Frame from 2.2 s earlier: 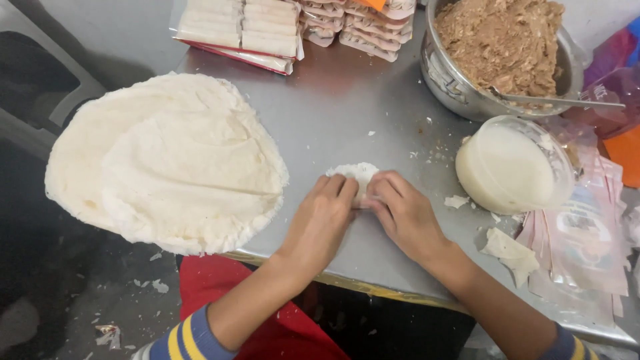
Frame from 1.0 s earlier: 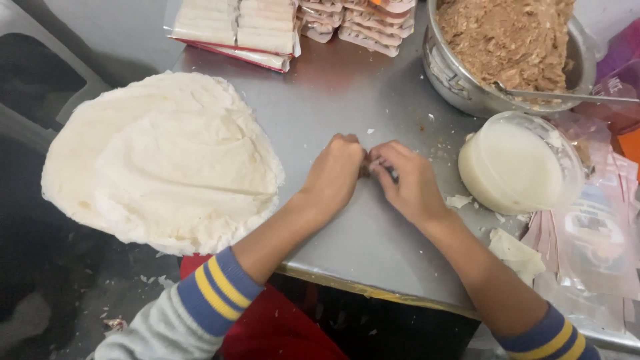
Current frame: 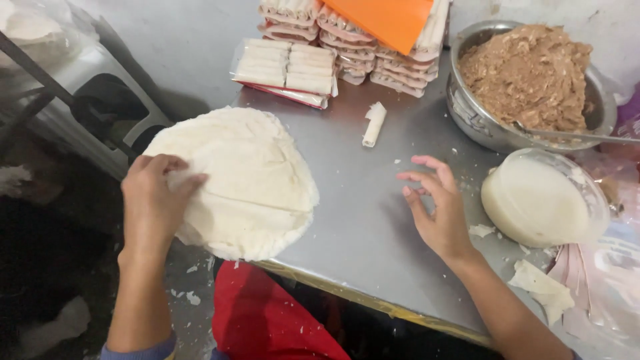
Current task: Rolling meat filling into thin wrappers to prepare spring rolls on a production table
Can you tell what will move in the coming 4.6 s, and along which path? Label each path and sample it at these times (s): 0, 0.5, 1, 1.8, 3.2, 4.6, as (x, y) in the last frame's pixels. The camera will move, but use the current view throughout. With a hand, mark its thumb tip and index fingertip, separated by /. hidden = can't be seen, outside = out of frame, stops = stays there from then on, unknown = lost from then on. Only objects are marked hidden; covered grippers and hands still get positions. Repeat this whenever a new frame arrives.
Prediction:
rolled spring roll: (374, 125) (374, 125) (374, 125) (374, 125) (404, 201) (354, 138)
thin spring roll wrapper: (245, 195) (375, 251) (381, 257) (379, 249) stops
metal fork: (575, 135) (575, 135) (575, 135) (575, 135) (575, 135) (538, 131)
left hand: (199, 179)/(184, 162) (380, 226)/(398, 163) (361, 192)/(379, 162) (388, 328)/(431, 297) (397, 210)/(404, 190) (348, 171)/(363, 163)
right hand: (406, 187)/(398, 179) (425, 222)/(422, 214) (486, 223)/(482, 197) (380, 248)/(360, 213) (427, 213)/(429, 191) (542, 133)/(545, 129)

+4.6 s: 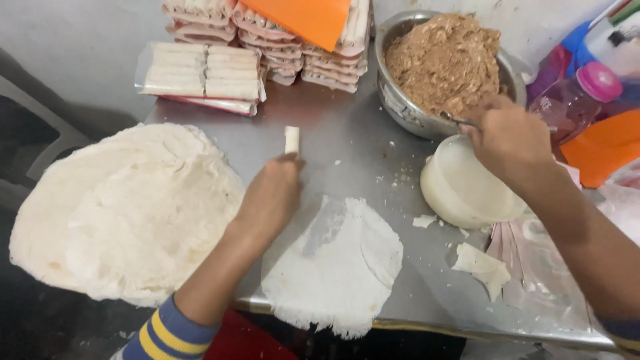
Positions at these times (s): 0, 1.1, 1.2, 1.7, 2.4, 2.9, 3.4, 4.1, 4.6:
thin spring roll wrapper: (334, 265) (334, 265) (334, 265) (334, 265) (334, 265) (341, 245) (332, 250) (328, 243) (332, 233)
metal fork: (464, 122) (459, 119) (422, 181) (382, 266) (403, 226) (500, 121) stops
left hand: (291, 182)/(306, 171) (329, 287)/(331, 258) (334, 285)/(333, 251) (330, 298)/(322, 266) (333, 292)/(334, 276) (323, 260)/(328, 255) (318, 275)/(320, 272) (294, 273)/(294, 265) (332, 258)/(338, 253)
right hand: (468, 123)/(470, 118) (455, 129)/(453, 128) (435, 182)/(429, 188) (395, 263)/(392, 267) (420, 224)/(409, 223) (436, 136)/(431, 128) (345, 279)/(338, 270) (381, 272)/(362, 269) (335, 258)/(345, 251)

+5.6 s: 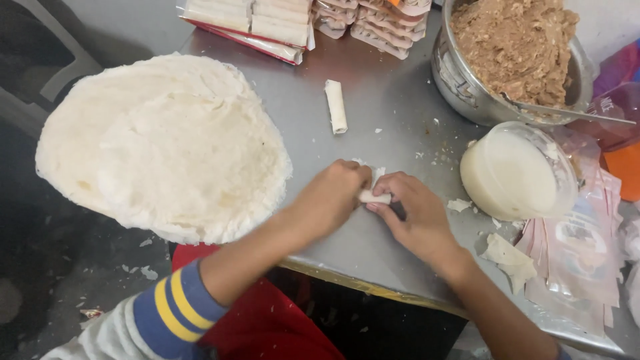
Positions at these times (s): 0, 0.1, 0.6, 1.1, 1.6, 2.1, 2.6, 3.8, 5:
rolled spring roll: (336, 107) (336, 107) (336, 107) (336, 107) (336, 107) (337, 91) (342, 62) stops
thin spring roll wrapper: (371, 195) (363, 192) (369, 178) (376, 162) (387, 150) (357, 97) (358, 62) stops
small stack of wrappers: (192, 165) (192, 165) (192, 165) (192, 165) (192, 165) (192, 165) (192, 165) (400, 218) (217, 177)
left hand: (357, 197)/(364, 185) (357, 191)/(360, 185) (353, 173)/(357, 172) (360, 155)/(361, 154) (380, 146)/(376, 138) (357, 130)/(359, 102) (271, 123)/(270, 87) (352, 244)/(351, 215) (163, 155)/(158, 169)
right hand: (369, 201)/(376, 193) (372, 198)/(377, 190) (379, 175)/(381, 172) (385, 153)/(384, 154) (400, 146)/(395, 142) (396, 156)/(392, 145) (393, 166)/(385, 158) (361, 237)/(356, 232) (534, 242)/(549, 227)

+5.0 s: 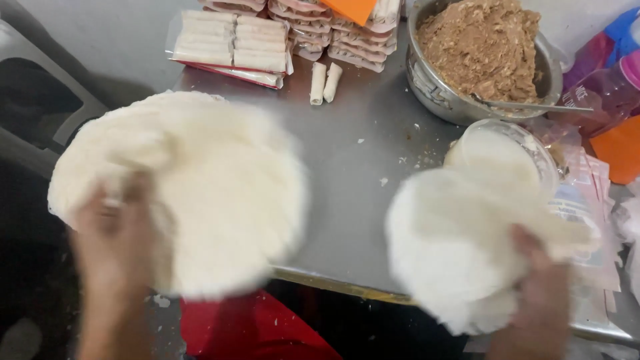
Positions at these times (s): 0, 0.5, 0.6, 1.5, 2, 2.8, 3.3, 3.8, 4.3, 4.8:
small stack of wrappers: (205, 200) (146, 166) stops
thin spring roll wrapper: (470, 245) (341, 250) (349, 279) (346, 277) (376, 259) (376, 186) (333, 183) (360, 232) stops
thin spring roll wrapper: hidden hidden hidden hidden (307, 255) (169, 208) (174, 205) stops
left hand: (155, 185)/(152, 197) (323, 254)/(325, 206) (339, 292)/(328, 211) (318, 266)/(329, 260) (304, 244)/(312, 228) (147, 188)/(104, 132) (344, 231)/(347, 207) (359, 288)/(372, 246) (339, 296)/(369, 278) (322, 191)/(324, 193)
right hand: (511, 233)/(527, 218) (342, 310)/(320, 288) (342, 271)/(332, 261) (370, 224)/(355, 205) (404, 239)/(382, 221) (423, 197)/(420, 155) (510, 147)/(484, 154) (430, 190)/(403, 175) (359, 218)/(337, 196) (351, 221)/(342, 192)

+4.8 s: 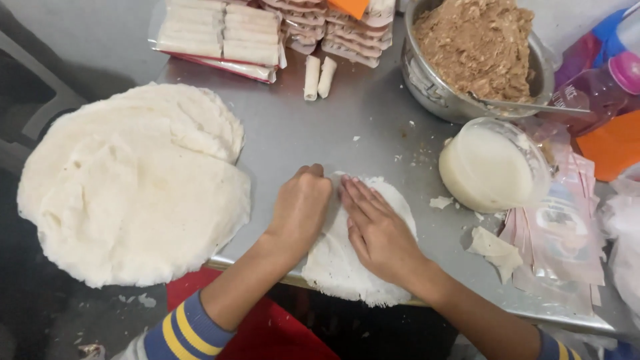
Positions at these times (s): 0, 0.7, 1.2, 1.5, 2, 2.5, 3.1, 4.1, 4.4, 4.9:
metal fork: (528, 106) (528, 106) (514, 102) (520, 110) (423, 240) (405, 248) (409, 239) (523, 111) stops
thin spring roll wrapper: (358, 240) (358, 240) (358, 240) (358, 240) (358, 240) (358, 240) (358, 240) (356, 219) (352, 217) (348, 215)
left hand: (317, 191)/(319, 192) (261, 186)/(246, 205) (135, 236)/(128, 206) (295, 319)/(301, 274) (371, 271)/(365, 238) (356, 273)/(353, 247) (367, 275)/(369, 236) (334, 255)/(340, 248) (322, 245)/(328, 236) (320, 256)/(326, 247)
right hand: (347, 222)/(339, 192) (380, 163)/(371, 144) (499, 96)/(508, 107) (520, 109)/(522, 110) (427, 237)/(423, 239) (413, 248)/(412, 256) (419, 233)/(423, 240) (370, 257)/(363, 246) (383, 252)/(373, 236) (396, 243)/(380, 237)

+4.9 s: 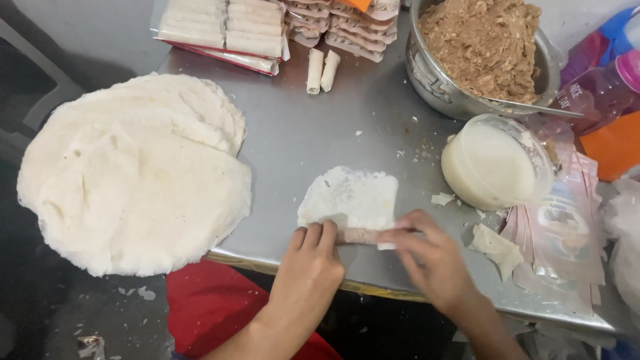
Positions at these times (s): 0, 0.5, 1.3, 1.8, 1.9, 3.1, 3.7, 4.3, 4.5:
left hand: (321, 253)/(326, 244) (330, 253)/(333, 233) (327, 252)/(331, 236) (327, 258)/(326, 253) (327, 259)/(326, 254) (327, 255)/(354, 225) (350, 237)/(355, 234) (341, 220)/(342, 218) (338, 197)/(340, 194)
right hand: (397, 241)/(381, 234) (371, 247)/(350, 230) (371, 246)/(350, 231) (374, 240)/(376, 213) (370, 240)/(369, 222) (360, 242)/(350, 228) (357, 239)/(365, 227) (357, 219)/(360, 218) (357, 200)/(355, 204)

